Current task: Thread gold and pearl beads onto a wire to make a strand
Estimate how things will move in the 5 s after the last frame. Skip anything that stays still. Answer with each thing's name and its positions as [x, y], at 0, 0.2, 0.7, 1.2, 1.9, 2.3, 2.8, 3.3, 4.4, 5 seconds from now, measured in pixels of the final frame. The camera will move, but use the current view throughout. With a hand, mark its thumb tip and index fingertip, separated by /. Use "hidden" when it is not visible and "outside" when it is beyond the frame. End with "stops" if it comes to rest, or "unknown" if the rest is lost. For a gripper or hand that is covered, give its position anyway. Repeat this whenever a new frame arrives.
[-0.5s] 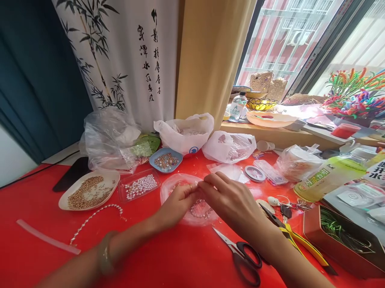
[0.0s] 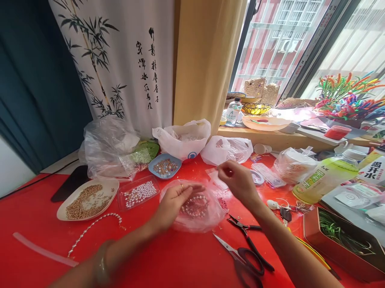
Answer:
pearl bracelet in small clear pouch: [195, 204] [181, 185] [138, 151] [132, 149] [121, 148] [152, 172] [164, 192] [165, 196] [169, 202] [169, 203]
left hand: [197, 186]/[203, 187] [176, 168]/[182, 166] [126, 138]/[133, 133] [119, 133]/[127, 129] [103, 127]/[116, 124] [151, 148]/[160, 150] [177, 173]/[174, 177] [178, 175]/[176, 179] [181, 180]/[180, 184] [182, 181]/[181, 185]
right hand: [221, 172]/[219, 173] [242, 157]/[239, 159] [186, 123]/[187, 121] [189, 140]/[191, 136] [186, 135]/[183, 130] unknown

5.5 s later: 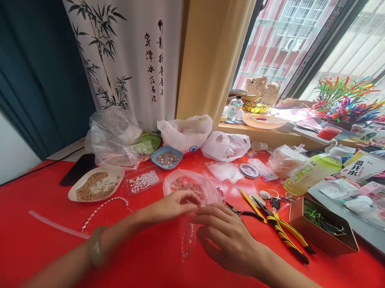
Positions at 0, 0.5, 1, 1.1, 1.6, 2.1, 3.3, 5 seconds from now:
pearl bracelet in small clear pouch: [188, 238] [194, 243] [188, 238] [187, 238] [187, 240] [189, 240] hidden hidden
left hand: [198, 208]/[203, 208] [193, 249]/[198, 249] [178, 254]/[182, 255] [176, 254]/[181, 256] [175, 260]/[173, 265] [176, 250]/[172, 260] [200, 203]/[214, 194] unknown
right hand: [203, 233]/[192, 238] [211, 260]/[200, 254] [206, 263]/[199, 255] [207, 261]/[200, 255] [210, 252]/[205, 257] [211, 250]/[208, 257] [241, 206]/[230, 201] [254, 126]/[254, 125]

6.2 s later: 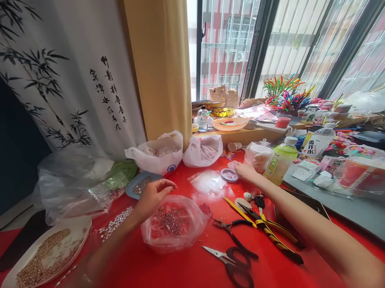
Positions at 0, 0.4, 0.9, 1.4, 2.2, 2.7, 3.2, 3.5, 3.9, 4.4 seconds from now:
clear plastic bag of mixed beads: [174, 222] [174, 222] [174, 222] [174, 222] [174, 222] [175, 210] [175, 203] [176, 203] [175, 199] [176, 198]
thin beading wire: hidden hidden [191, 220] [187, 225] [180, 234] [211, 186] [219, 181] [224, 177] [231, 173] [219, 180]
left hand: [173, 186]/[176, 186] [172, 191]/[176, 192] [191, 222]/[193, 221] [179, 228]/[181, 235] [164, 235]/[171, 240] [160, 236]/[170, 230] [167, 234]/[178, 222] [163, 232]/[173, 217] [159, 226]/[169, 215] unknown
right hand: [234, 173]/[234, 168] [229, 174]/[229, 173] [189, 218]/[188, 225] [181, 243]/[169, 222] [186, 229]/[189, 238] [215, 181]/[215, 182] [192, 214]/[194, 219] [200, 207]/[198, 209] [231, 170]/[230, 171] [221, 181]/[220, 180]

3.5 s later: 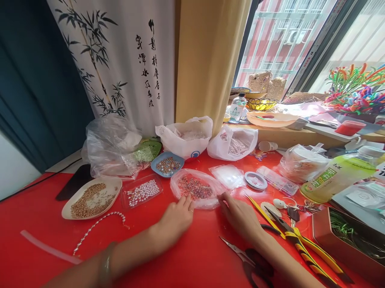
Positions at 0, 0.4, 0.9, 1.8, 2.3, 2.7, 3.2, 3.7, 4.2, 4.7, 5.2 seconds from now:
clear plastic bag of mixed beads: [197, 189] [198, 185] [199, 185] [200, 185] [217, 188] [220, 181] [218, 178] stops
blue dish of mixed beads: [168, 165] [168, 165] [168, 165] [168, 165] [173, 170] [177, 189] [184, 203] [179, 192] stops
thin beading wire: [263, 177] [273, 175] [254, 179] hidden hidden hidden hidden hidden hidden hidden [207, 218]
right hand: [223, 200]/[220, 201] [275, 171]/[272, 172] [258, 180]/[255, 178] [233, 196]/[228, 197] [235, 194]/[233, 194] [219, 201]/[215, 204] [213, 211]/[208, 213] [208, 221]/[205, 227] [206, 221]/[201, 223] [207, 222]/[200, 223] [210, 213]/[207, 217]

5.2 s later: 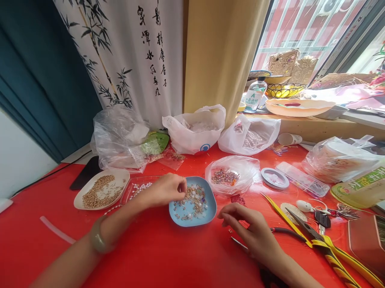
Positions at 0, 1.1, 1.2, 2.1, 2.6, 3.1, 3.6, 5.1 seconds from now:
thin beading wire: [219, 219] [222, 210] [222, 213] [225, 219] [225, 219] [225, 220] [225, 220] [221, 218]
tiny gold bead: [185, 193] [218, 223] [217, 220] [215, 212] stops
left hand: [182, 195]/[183, 196] [222, 222]/[220, 223] [222, 219]/[219, 222] [216, 213]/[214, 211] [216, 214]/[214, 211] [216, 212]/[214, 211] [216, 212]/[215, 211] [216, 212]/[213, 208]
right hand: [223, 214]/[219, 218] [225, 208]/[225, 211] [224, 210]/[225, 217] [234, 222]/[235, 229] [234, 223]/[235, 229] [234, 223]/[236, 229] [235, 224]/[237, 231] [230, 223]/[229, 230]

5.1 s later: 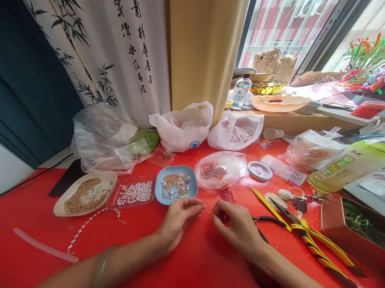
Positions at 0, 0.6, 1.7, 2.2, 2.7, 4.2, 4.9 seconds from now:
thin beading wire: [209, 211] [205, 217] [204, 210] [202, 210] [202, 209] [202, 217] [202, 216]
left hand: [203, 206]/[201, 203] [205, 210]/[202, 205] [128, 178]/[131, 181] unknown
right hand: [217, 215]/[216, 222] [205, 218]/[205, 226] [205, 208]/[206, 214] [203, 209]/[203, 214] [204, 210]/[204, 215] [201, 220]/[205, 228] [202, 222]/[204, 228]

